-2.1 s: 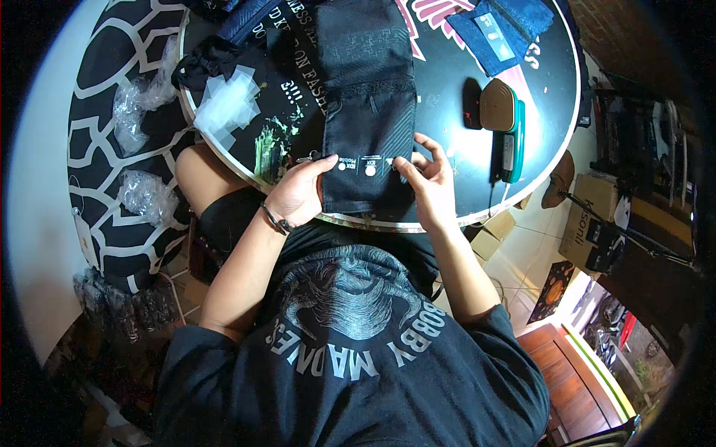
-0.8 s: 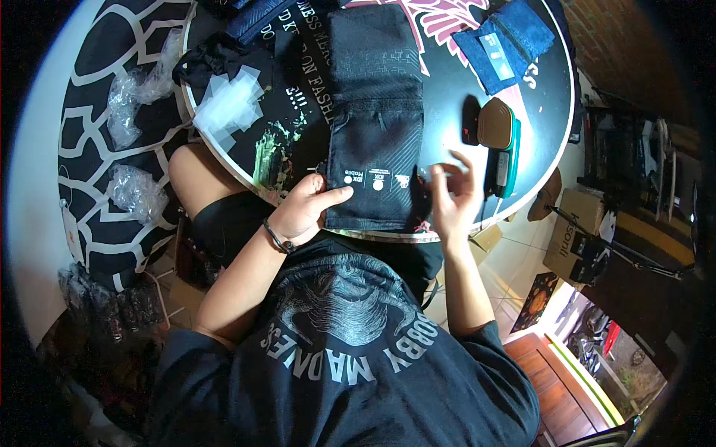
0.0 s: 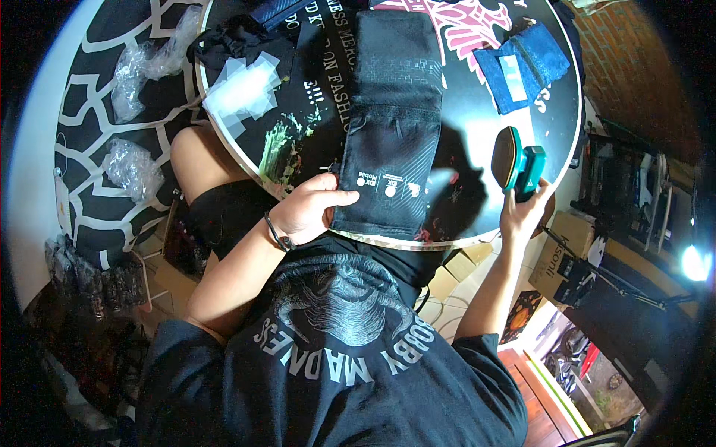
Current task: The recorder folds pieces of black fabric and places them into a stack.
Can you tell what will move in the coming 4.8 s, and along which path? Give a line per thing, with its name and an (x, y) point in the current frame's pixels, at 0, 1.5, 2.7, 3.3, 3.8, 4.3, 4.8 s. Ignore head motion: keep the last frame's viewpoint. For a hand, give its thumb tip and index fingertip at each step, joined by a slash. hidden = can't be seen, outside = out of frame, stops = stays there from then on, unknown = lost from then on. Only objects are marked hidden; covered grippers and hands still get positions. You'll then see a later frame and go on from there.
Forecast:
teal mini iron: (519, 168) (391, 192) (481, 176) (471, 183) (466, 193) (467, 195) (431, 197)
left hand: (349, 193)/(367, 186) (349, 174)/(373, 185) (333, 157)/(373, 172) (316, 160)/(377, 178) (312, 162)/(383, 180) (348, 174)/(396, 185) (347, 173)/(388, 184)
right hand: (510, 185)/(535, 177) (405, 218)/(409, 175) (477, 194)/(479, 176) (429, 216)/(451, 193) (427, 223)/(450, 196) (428, 225)/(453, 202) (431, 222)/(453, 186)

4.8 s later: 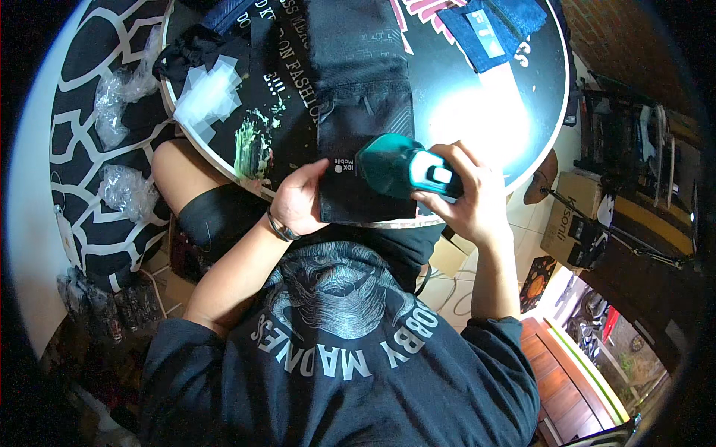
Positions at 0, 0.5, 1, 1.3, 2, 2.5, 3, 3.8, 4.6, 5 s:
black fabric sleeve with white logos: (364, 101) (360, 99) (359, 94) (360, 91) (359, 92) (359, 93) (359, 93) (365, 94) (360, 88) (358, 87)
teal mini iron: (407, 169) (391, 172) (389, 170) (382, 173) (482, 119) (501, 115) (507, 123) stops
orange rectangular pad: hidden hidden hidden hidden hidden (227, 132) (214, 102) stops
left hand: (320, 158)/(365, 162) (288, 149)/(353, 156) (292, 150)/(350, 157) (290, 142)/(356, 154) (312, 158)/(333, 156) (216, 132)/(210, 112) (188, 115)/(178, 105) (181, 154)/(199, 148) (310, 163)/(304, 155) (331, 164)/(332, 133)
right hand: (413, 195)/(431, 154) (400, 194)/(410, 157) (398, 191)/(408, 157) (395, 195)/(405, 160) (492, 122)/(492, 120) (515, 117)/(509, 120) (453, 54)/(457, 40) (390, 16)/outside (348, 177)/(343, 137) (367, 173)/(363, 133)

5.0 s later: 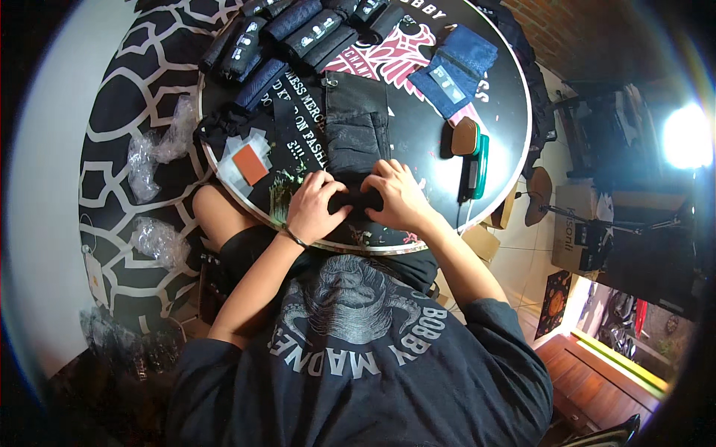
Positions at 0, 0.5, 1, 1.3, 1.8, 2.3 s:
black fabric sleeve with white logos: (358, 148) (360, 162) (358, 163) (359, 160) (356, 158) (357, 149)
left hand: (344, 209)/(342, 185) (344, 245)/(352, 230) (348, 238)/(344, 232) (348, 239)/(352, 236) (349, 233)/(347, 226) (345, 210)/(332, 211)
right hand: (373, 213)/(365, 182) (380, 245)/(375, 220) (380, 239)/(380, 226) (381, 237)/(382, 229) (383, 234)/(385, 222) (381, 219)/(372, 205)

